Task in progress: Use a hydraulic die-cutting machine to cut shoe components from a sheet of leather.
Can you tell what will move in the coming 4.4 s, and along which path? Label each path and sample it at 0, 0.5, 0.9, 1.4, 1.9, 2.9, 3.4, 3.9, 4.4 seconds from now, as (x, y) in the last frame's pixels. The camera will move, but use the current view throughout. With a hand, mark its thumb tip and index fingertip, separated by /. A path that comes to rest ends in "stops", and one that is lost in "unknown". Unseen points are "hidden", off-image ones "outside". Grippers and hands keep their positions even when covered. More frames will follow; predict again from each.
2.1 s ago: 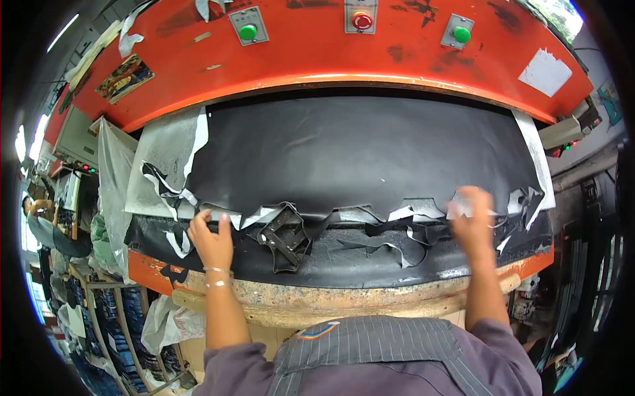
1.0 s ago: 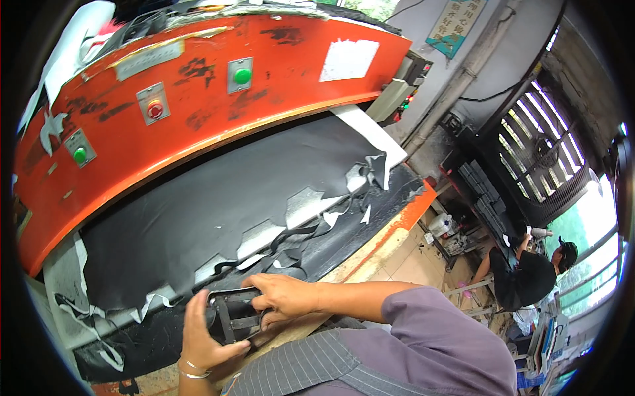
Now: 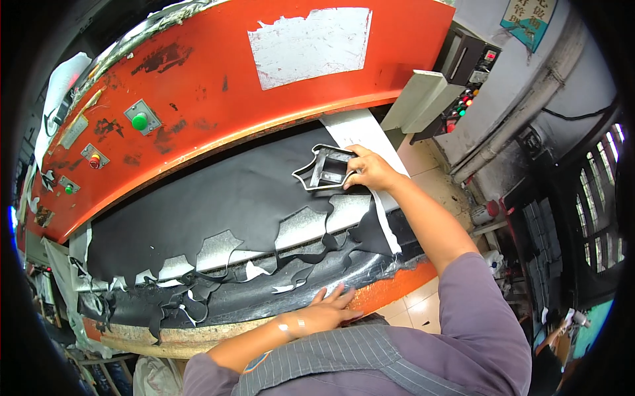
steel cutting die: (325, 168) (318, 174) (320, 172) (324, 173) (322, 165) (310, 179) stops
left hand: (346, 328)/(352, 297) (302, 200)/(285, 177) (297, 194)/(290, 182) (296, 192)/(290, 186) (288, 198)/(281, 175) (304, 205)/(279, 178) (298, 202)/(272, 178) (286, 203)/(273, 179) (282, 201)/(270, 175)
right hand: (347, 188)/(349, 177) (336, 197)/(353, 152) (337, 194)/(345, 145) (341, 194)/(352, 149) (293, 183)/(321, 166) (335, 187)/(339, 162) (338, 184)/(342, 170) stops

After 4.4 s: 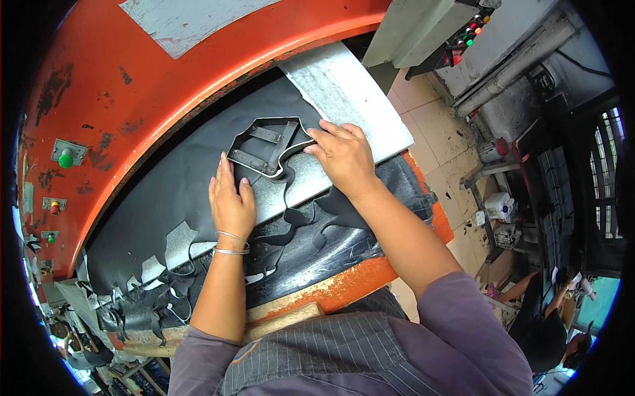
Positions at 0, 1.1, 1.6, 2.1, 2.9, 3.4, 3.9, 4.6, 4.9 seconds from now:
steel cutting die: (268, 147) (276, 163) hidden hidden (275, 158) (328, 199) (326, 199) (220, 199) (227, 189)
orange sliding press table with wooden handle: (268, 315) (268, 315) (268, 315) (229, 337) (250, 328) stops
left hand: (242, 182)/(222, 155) (207, 306)/(205, 299) (73, 299)/(71, 302) (245, 332)/(240, 326) (248, 224)/(242, 203) (334, 235)/(312, 176) (250, 290)/(249, 288) (234, 240)/(189, 221) (249, 218)/(191, 203)
right hand: (307, 150)/(312, 134) (348, 192)/(361, 168) (88, 291)/(88, 286) (283, 323)/(275, 313) (299, 192)/(290, 161) (335, 232)/(328, 217) (316, 233)/(342, 215) (249, 215)/(238, 176) (260, 193)/(257, 161)

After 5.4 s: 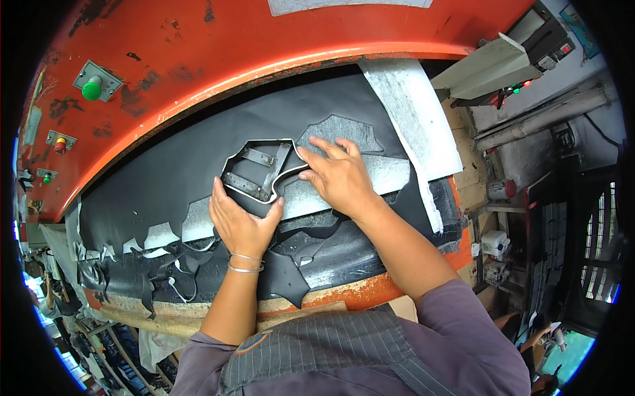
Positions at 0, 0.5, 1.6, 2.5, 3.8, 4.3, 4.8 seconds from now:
steel cutting die: (260, 169) (259, 175) hidden hidden (318, 212) (218, 149) (210, 155)
orange sliding press table with wooden handle: (263, 312) (263, 312) (263, 312) (205, 288) (220, 308) stops
left hand: (274, 201)/(216, 178) (277, 208)/(217, 180) (92, 232)/(83, 240) (218, 293)/(216, 289) (235, 268)/(231, 250) (201, 195)/(178, 172) (220, 189)/(176, 168)
right hand: (303, 175)/(303, 150) (305, 178)/(304, 161) (206, 249)/(206, 217) (257, 296)/(247, 284) (317, 242)/(320, 217) (208, 182)/(211, 166) (244, 152)/(241, 127)

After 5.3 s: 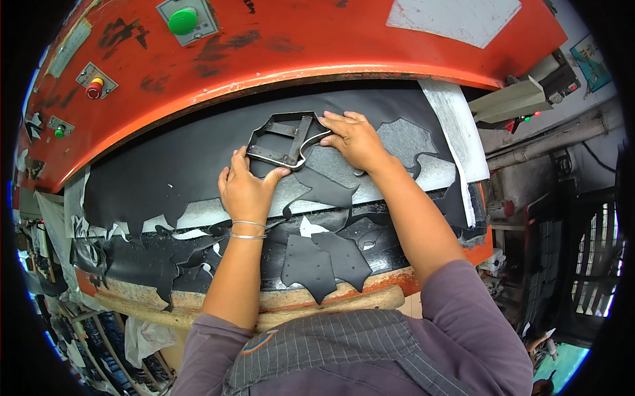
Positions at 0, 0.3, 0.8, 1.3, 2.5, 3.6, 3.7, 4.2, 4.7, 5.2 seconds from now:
steel cutting die: (285, 140) (290, 137) hidden hidden (322, 187) (238, 170) (237, 170) (231, 164) (230, 158) (233, 156)
orange sliding press table with wooden handle: (278, 305) (278, 305) (278, 305) (248, 289) (227, 295) stops
left hand: (287, 172)/(241, 151) (291, 167)/(248, 145) (80, 187)/(64, 203) (272, 306)/(268, 294) (320, 216)/(286, 165) (236, 194)/(208, 155) (236, 194)/(208, 154) (226, 192)/(208, 177) (219, 188)/(205, 170) (220, 188)/(207, 170)
right hand: (323, 142)/(321, 120) (327, 141)/(328, 116) (196, 162)/(219, 119) (314, 317)/(310, 295) (348, 208)/(343, 179) (277, 184)/(276, 147) (277, 185)/(275, 148) (270, 152)/(263, 126) (270, 140)/(269, 121) (270, 135)/(264, 119)

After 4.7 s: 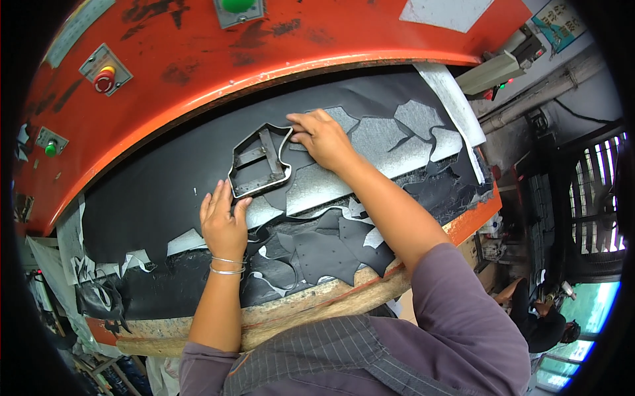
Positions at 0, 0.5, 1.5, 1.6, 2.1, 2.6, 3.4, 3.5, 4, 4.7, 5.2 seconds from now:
steel cutting die: (260, 161) (264, 158) (258, 204) (258, 204) (258, 204) (258, 204) (280, 263) (280, 272) (197, 216) (207, 196) (203, 203)
orange sliding press table with wooden handle: (283, 315) (283, 315) (283, 315) (283, 315) (283, 315) (254, 312) (251, 329) stops
cut black leather piece: hidden hidden hidden hidden hidden hidden hidden (269, 264) (267, 305) stops
left hand: (246, 200)/(227, 182) (249, 199)/(230, 182) (104, 209)/(88, 206) (76, 218)/(61, 223) (206, 297)/(203, 292) (287, 323)/(283, 322) (303, 274)/(277, 209) (298, 269)/(285, 225) (226, 270)/(205, 245) (199, 226)/(193, 217) (190, 229)/(184, 220)
right hand: (295, 138)/(291, 118) (294, 132)/(285, 117) (291, 65)/(309, 43) (295, 75)/(313, 56) (311, 126)/(330, 123) (284, 211)/(280, 182) (296, 262)/(307, 224) (294, 273)/(303, 245) (223, 228)/(208, 189) (249, 172)/(242, 157) (249, 184)/(241, 170)

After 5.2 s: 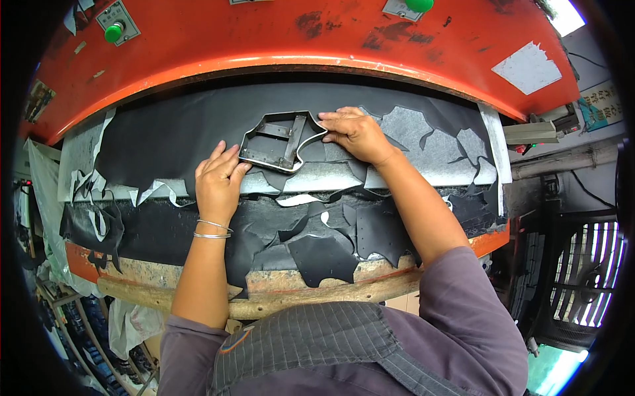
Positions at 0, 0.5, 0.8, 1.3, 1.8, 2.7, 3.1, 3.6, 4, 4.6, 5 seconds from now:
steel cutting die: (280, 142) (278, 142) (282, 143) (273, 196) (274, 190) (275, 183) (291, 246) (205, 191) (209, 177) stops
orange sliding press table with wooden handle: (283, 289) (283, 289) (283, 289) (283, 289) (260, 276) (231, 299) stops
cut black leather piece: hidden hidden hidden hidden hidden hidden (287, 235) (255, 271) stops
left hand: (246, 166)/(240, 155) (250, 170)/(239, 159) (251, 173)/(235, 155) (56, 146)/(76, 144) (279, 284)/(272, 279) (269, 229)/(265, 204) (302, 253)/(302, 202) (215, 251)/(201, 223) (192, 198)/(182, 188) stops
right hand: (324, 141)/(320, 125) (323, 139)/(317, 124) (326, 143)/(323, 118) (485, 35)/(525, 26) (361, 200)/(380, 172) (284, 203)/(282, 158) (289, 268)/(308, 225) (220, 212)/(220, 172) (243, 166)/(245, 123) (254, 173)/(246, 147) (258, 175)/(250, 147)

